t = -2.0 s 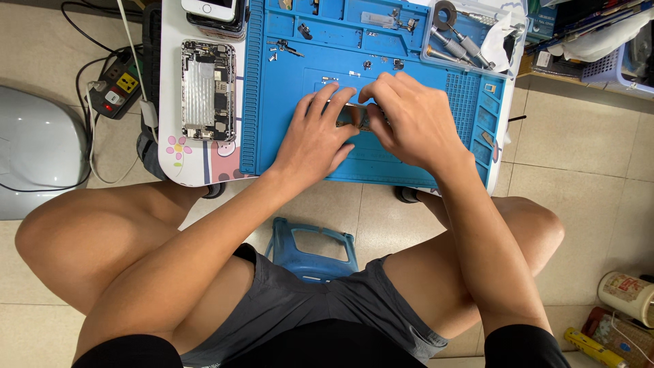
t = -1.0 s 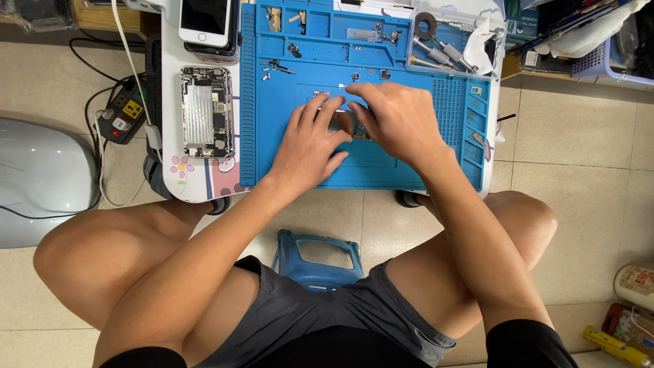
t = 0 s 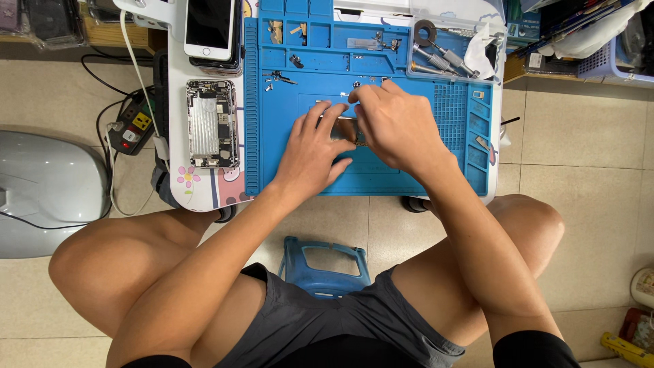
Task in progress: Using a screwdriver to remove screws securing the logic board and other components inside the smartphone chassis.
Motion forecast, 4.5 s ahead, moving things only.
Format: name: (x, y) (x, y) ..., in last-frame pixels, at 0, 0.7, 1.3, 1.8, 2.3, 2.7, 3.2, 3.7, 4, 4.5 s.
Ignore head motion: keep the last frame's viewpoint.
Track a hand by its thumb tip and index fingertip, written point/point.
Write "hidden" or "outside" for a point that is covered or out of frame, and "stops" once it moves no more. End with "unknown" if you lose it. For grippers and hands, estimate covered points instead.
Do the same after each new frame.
left hand: (347, 161)/(349, 150) (346, 161)/(349, 149) (337, 150)/(341, 144) (338, 150)/(342, 144) (337, 142)/(340, 143) (335, 144)/(341, 145) (336, 146)/(340, 145) (338, 150)/(343, 145) stops
right hand: (360, 106)/(359, 105) (359, 109)/(362, 111) (361, 110)/(364, 113) (362, 105)/(366, 115) (355, 107)/(358, 109) (356, 108)/(358, 104) (360, 108)/(360, 107) (362, 111)/(361, 106) (378, 120)/(375, 108) (488, 90)/(493, 85)

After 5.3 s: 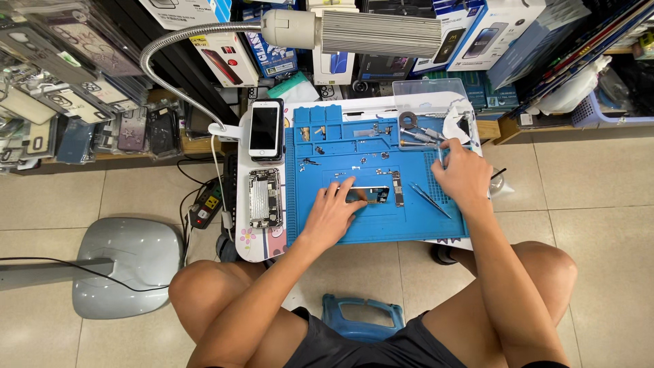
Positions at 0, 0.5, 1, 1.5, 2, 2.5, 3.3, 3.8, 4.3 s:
blue curved-tip tweezers: (430, 200) (430, 200) (428, 196) (420, 189) (421, 187) (415, 174) (386, 137) (378, 144) (377, 142)
left hand: (352, 217)/(361, 206) (348, 214)/(365, 206) (353, 231)/(363, 211) (358, 220)/(361, 206) (354, 211)/(364, 201) (344, 204)/(358, 199) (346, 209)/(354, 204) stops
right hand: (440, 166)/(444, 153) (442, 171)/(450, 159) (434, 196)/(442, 191) (431, 200)/(434, 201) (432, 197)/(430, 191) (413, 179)/(409, 165) (385, 140)/(388, 136) (378, 144)/(380, 140) (380, 143)/(380, 139)

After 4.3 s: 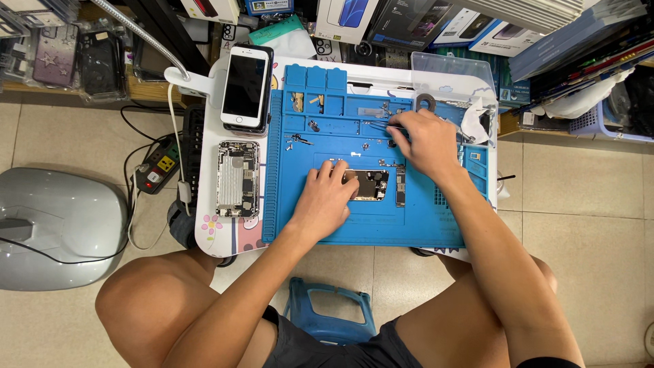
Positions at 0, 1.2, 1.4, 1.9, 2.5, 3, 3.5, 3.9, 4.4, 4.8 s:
blue curved-tip tweezers: (388, 126) (390, 124) (387, 129) (386, 128) (407, 160) (411, 207) (392, 233) (377, 219) (373, 216) (372, 215)
tiny silver metal bracket: hidden hidden hidden hidden (383, 151) (385, 193) (372, 216) (359, 204) (356, 203) hidden
right hand: (392, 128)/(392, 122) (394, 122)/(393, 120) (391, 127)/(390, 123) (390, 126)/(388, 123) (407, 160)/(401, 158) (419, 203)/(415, 211) (396, 228)/(393, 237) (379, 218)/(379, 226) (375, 215)/(375, 223) (374, 215)/(375, 223)

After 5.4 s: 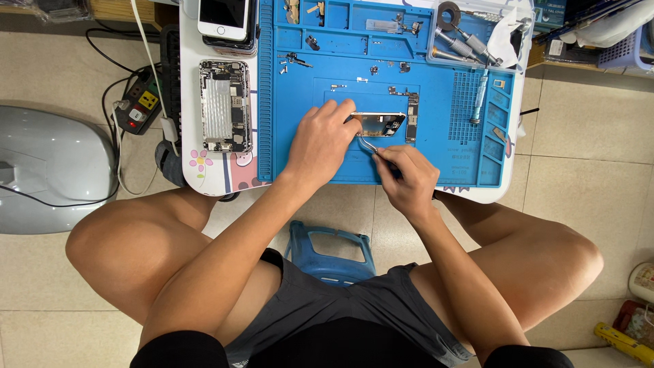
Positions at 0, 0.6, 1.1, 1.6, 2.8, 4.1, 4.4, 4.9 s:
light blue and silver precision screwdriver: (480, 97) (480, 97) (480, 97) (480, 97) (520, 115) (512, 144) (511, 162) (478, 186)
blue curved-tip tweezers: (379, 154) (409, 162) (453, 128) (455, 130) (458, 137) stops
left hand: (349, 126)/(351, 134) (344, 129)/(346, 142) (349, 129)/(345, 142) (353, 125)/(351, 137) (357, 129)/(367, 123) (357, 131)/(366, 122) (356, 133)/(364, 127) (359, 132)/(370, 124)
right hand: (378, 151)/(377, 155) (404, 157)/(401, 155) (449, 125)/(448, 118) (449, 131)/(454, 123) (503, 102)/(509, 77) (533, 127)/(480, 109) (534, 146)/(478, 140) (520, 185)/(441, 150)

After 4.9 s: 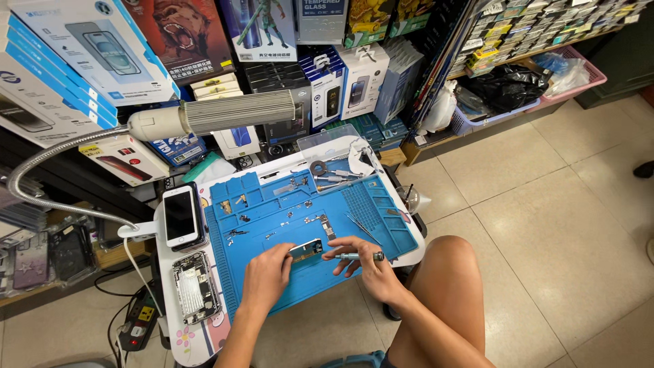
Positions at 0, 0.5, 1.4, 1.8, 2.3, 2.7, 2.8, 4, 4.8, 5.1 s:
light blue and silver precision screwdriver: (355, 256) (332, 303) (360, 153) (326, 175) (317, 169) (314, 177) (312, 180) (320, 189) (353, 216) (336, 218)
left hand: (289, 257)/(294, 249) (298, 250)/(296, 247) (296, 250)/(296, 250) (295, 248)/(295, 249) (294, 250)/(292, 254) (295, 252)/(292, 256) (295, 252)/(291, 257) (297, 250)/(295, 253) stops
right hand: (365, 243)/(328, 245) (323, 296)/(304, 314) (341, 143)/(344, 163) (316, 163)/(318, 177) (307, 170)/(307, 173) (305, 176)/(303, 181) (304, 178)/(302, 182) (323, 180)/(310, 189) (366, 205)/(343, 215) (339, 209)/(323, 221)

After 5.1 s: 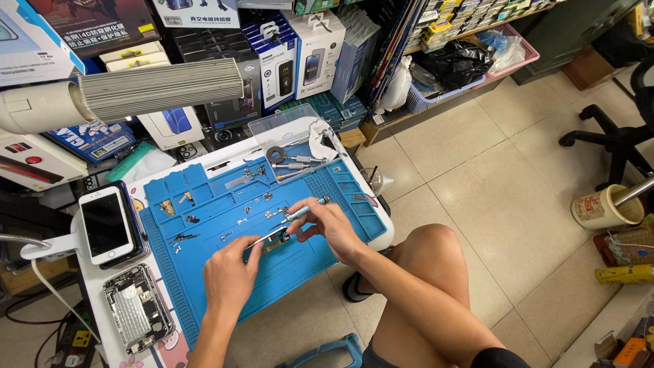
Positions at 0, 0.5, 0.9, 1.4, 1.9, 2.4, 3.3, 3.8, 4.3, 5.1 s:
open smartphone chassis with dark interior: (268, 240) (258, 244) (254, 245) (257, 244) stops
light blue and silver precision screwdriver: (302, 211) (287, 205) (284, 208) (285, 206) (285, 210) stops
right hand: (306, 201)/(288, 216) (278, 201)/(273, 212) (278, 202)/(274, 215) (280, 203)/(273, 211) (279, 205)/(273, 214) (280, 205)/(274, 213) (276, 207)/(276, 210) (280, 207)/(279, 213) stops

